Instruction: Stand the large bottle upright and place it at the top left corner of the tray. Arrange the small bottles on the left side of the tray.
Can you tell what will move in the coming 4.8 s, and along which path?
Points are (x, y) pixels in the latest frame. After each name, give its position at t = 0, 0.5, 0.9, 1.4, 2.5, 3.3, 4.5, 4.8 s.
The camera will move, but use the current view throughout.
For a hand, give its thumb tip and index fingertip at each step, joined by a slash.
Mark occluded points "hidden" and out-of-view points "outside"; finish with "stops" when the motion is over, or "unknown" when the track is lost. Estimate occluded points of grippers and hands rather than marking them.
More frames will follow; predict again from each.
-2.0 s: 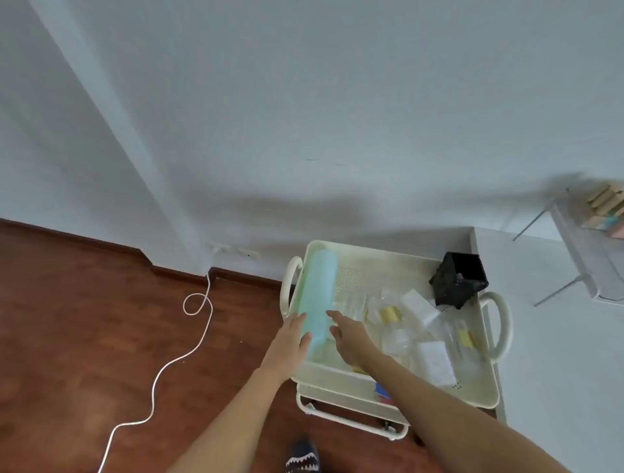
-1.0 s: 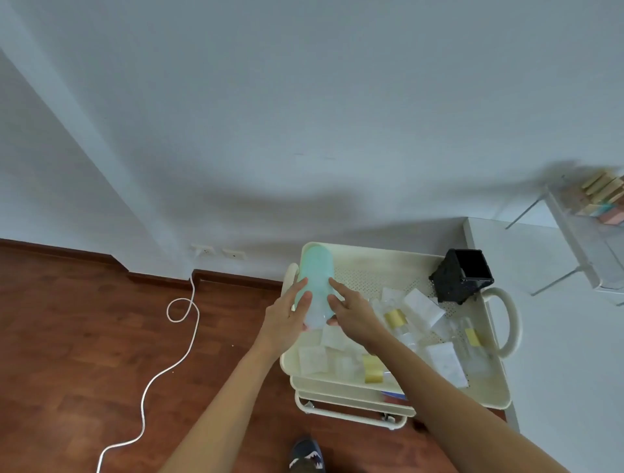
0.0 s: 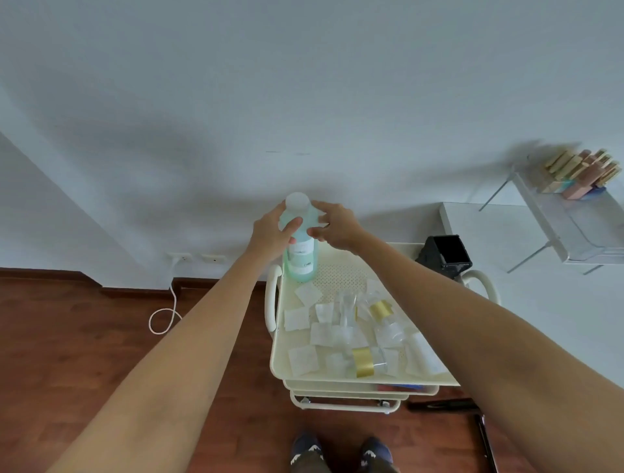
small clear bottle with gold collar: (344, 312) (344, 312) (351, 314) (343, 311) hidden (330, 251) stops
small clear bottle with gold collar: (384, 316) (384, 316) (382, 313) (382, 302) (353, 252) stops
small clear bottle with gold collar: (359, 362) (359, 362) (359, 362) (359, 362) (359, 362) (360, 361) (356, 308) (340, 281)
small clear bottle with gold collar: (459, 324) (459, 324) (459, 324) (459, 324) hidden (458, 333) (455, 289) (414, 278)
left hand: (300, 217)/(290, 197) (312, 250)/(284, 226) (359, 338)/(332, 320) (347, 319)/(328, 308) (332, 258)/(336, 241) (358, 351)/(354, 330) (354, 315)/(335, 293) (345, 289)/(334, 263)
right hand: (307, 233)/(314, 202) (354, 280)/(355, 251) (384, 334)/(391, 309) (390, 314)/(398, 307) (352, 259)/(357, 240) (446, 304)/(448, 303) (462, 295)/(475, 289) (414, 279)/(425, 259)

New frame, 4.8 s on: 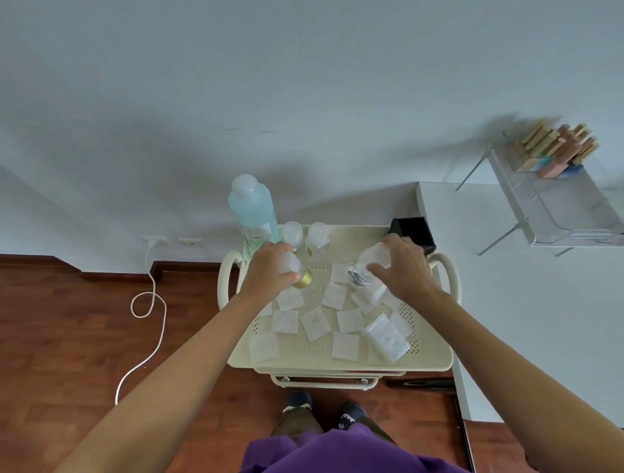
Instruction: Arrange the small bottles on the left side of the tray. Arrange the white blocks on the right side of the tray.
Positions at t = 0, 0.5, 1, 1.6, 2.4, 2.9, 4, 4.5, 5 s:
small clear bottle with gold collar: (371, 263) (317, 259) stops
thick white block: (371, 293) (371, 293) (371, 293) (377, 286) (376, 279) (367, 252) (346, 237) stops
thick white block: (387, 338) (387, 338) (387, 338) (387, 335) (409, 327) (396, 272) (365, 239) (358, 239) (363, 242)
left hand: (301, 275)/(290, 248) (294, 267)/(294, 242) (298, 270)/(296, 240) (356, 288)/(383, 273) (359, 289)/(367, 265) (362, 275)/(366, 229) (341, 249)/(345, 223) (339, 252)/(341, 224) (351, 255)/(344, 219)
right hand: (370, 265)/(384, 244) (320, 266)/(323, 244) (317, 269)/(321, 242) (389, 324)/(402, 316) (396, 334)/(411, 317) (391, 288)/(396, 251) (380, 244)/(370, 230) (365, 253)/(362, 234) (380, 246)/(363, 227)

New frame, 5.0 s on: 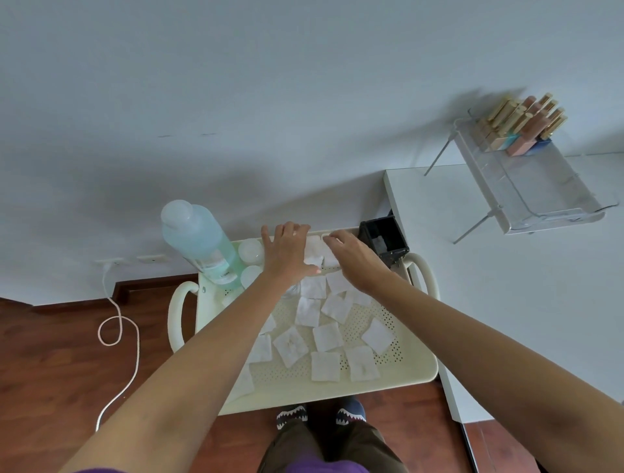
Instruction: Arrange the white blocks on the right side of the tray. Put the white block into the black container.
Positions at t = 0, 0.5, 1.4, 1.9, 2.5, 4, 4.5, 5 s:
thin white square pad: (328, 336) (328, 336) (331, 336) (328, 361) (350, 303) (381, 239) hidden hidden
thin white square pad: (378, 336) (378, 336) (380, 331) (366, 356) (391, 306) (394, 242) hidden hidden
thin white square pad: (326, 366) (326, 366) (326, 366) (325, 373) (347, 313) (382, 242) hidden hidden
thin white square pad: (362, 363) (362, 363) (362, 363) (359, 361) (386, 315) (393, 244) hidden hidden
thin white square pad: (360, 295) (360, 295) (360, 295) (360, 295) (360, 295) (360, 295) (360, 295) (366, 318)
left hand: (320, 267)/(307, 227) (324, 329)/(326, 317) (329, 334)/(326, 329) (329, 375)/(329, 353) (347, 300)/(334, 293) (364, 223)/(361, 224) (330, 299)/(342, 281) (336, 294)/(341, 292)
right hand: (349, 254)/(329, 236) (382, 329)/(381, 320) (381, 327)/(390, 319) (363, 368)/(372, 345) (384, 315)/(397, 299) (409, 241)/(397, 235) (380, 308)/(361, 287) (380, 314)/(373, 306)

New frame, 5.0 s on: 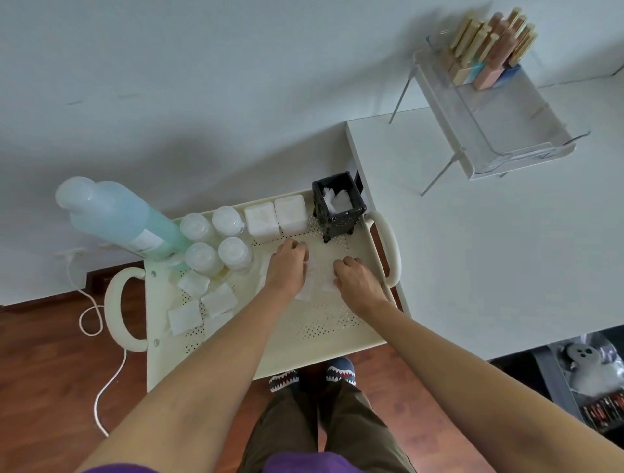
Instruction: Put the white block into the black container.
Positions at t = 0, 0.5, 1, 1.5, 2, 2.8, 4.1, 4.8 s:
thin white square pad: (303, 256) (302, 255) (323, 194) (343, 190) (336, 195) hidden hidden hidden
thin white square pad: (331, 283) (339, 287) (343, 234) (368, 179) (340, 193) (338, 197) (338, 197) hidden
thin white square pad: (281, 260) (281, 260) (281, 260) (281, 260) (281, 260) (281, 260) (289, 254) (338, 190)
thin white square pad: (304, 289) (304, 289) (304, 289) (304, 289) (304, 289) (304, 289) (323, 282) (376, 195)
left hand: (298, 262)/(303, 259) (302, 248)/(306, 248) (315, 200)/(314, 195) (332, 198)/(338, 190) (323, 195)/(327, 179) (265, 220)/(268, 225) (290, 251)/(278, 244) (321, 183)/(318, 178)
right hand: (345, 277)/(338, 270) (360, 284)/(342, 271) (362, 232)/(348, 226) (384, 182)/(380, 173) (349, 191)/(347, 181) (323, 251)/(322, 252) (337, 283)/(333, 272) (395, 192)/(384, 186)

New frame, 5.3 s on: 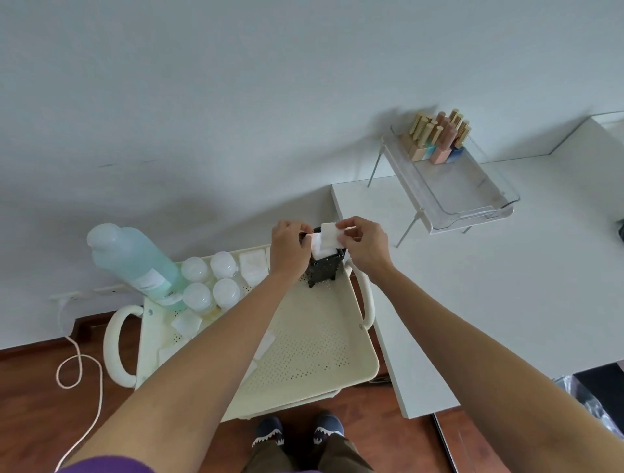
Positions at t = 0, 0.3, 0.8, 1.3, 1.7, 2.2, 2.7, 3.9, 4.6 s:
thin white square pad: (331, 235) (324, 243) (323, 245) (321, 246) (320, 246) (320, 246) (320, 246) hidden hidden
thin white square pad: (242, 368) (242, 368) (242, 368) (242, 368) (242, 368) (241, 367) (245, 338) (324, 241) (318, 246)
thin white square pad: (264, 345) (264, 345) (264, 345) (264, 345) (264, 345) (257, 344) (277, 323) (343, 233) (323, 243)
left hand: (305, 236)/(309, 232) (313, 244)/(316, 233) (319, 250)/(317, 237) (281, 269)/(283, 260) (229, 348)/(234, 346) (243, 369)/(233, 354) (236, 341)/(246, 336) (311, 247)/(318, 243) (318, 252)/(314, 239)
right hand: (346, 237)/(340, 229) (333, 246)/(328, 236) (330, 239)/(325, 238) (298, 244)/(296, 248) (265, 316)/(267, 317) (263, 349)/(275, 336) (291, 329)/(289, 327) (359, 235)/(354, 228) (329, 244)/(325, 233)

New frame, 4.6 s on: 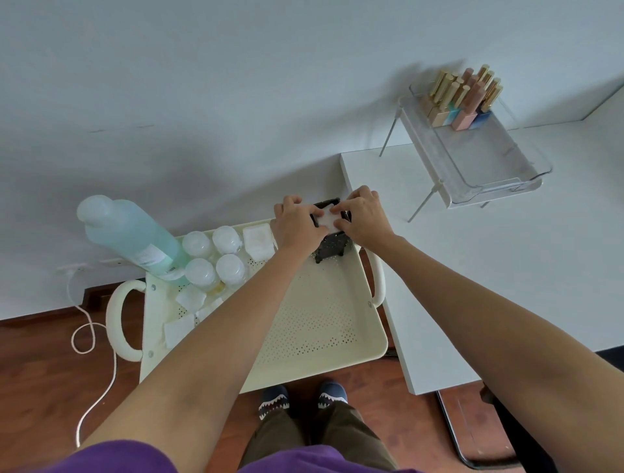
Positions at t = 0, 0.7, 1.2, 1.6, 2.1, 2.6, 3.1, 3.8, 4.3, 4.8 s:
thin white square pad: (178, 331) (178, 331) (178, 331) (187, 329) (201, 337) (229, 299) (330, 210) (325, 222) (325, 223) hidden
thin white square pad: (209, 310) (209, 310) (209, 310) (209, 316) (254, 319) (298, 274) (367, 195) (330, 221) stops
left hand: (326, 227)/(322, 213) (309, 230)/(302, 209) (171, 328)/(180, 319) (176, 340)/(176, 313) (189, 334)/(187, 325) (225, 304)/(218, 300) (312, 214)/(322, 207) (320, 223)/(319, 210) (322, 223)/(319, 210) (277, 244)/(275, 234)
right hand: (338, 219)/(333, 206) (316, 209)/(308, 201) (241, 309)/(233, 308) (237, 321)/(216, 310) (263, 318)/(253, 307) (298, 273)/(289, 267) (382, 194)/(374, 181) (336, 219)/(332, 211) (339, 216)/(333, 209) (294, 216)/(291, 209)

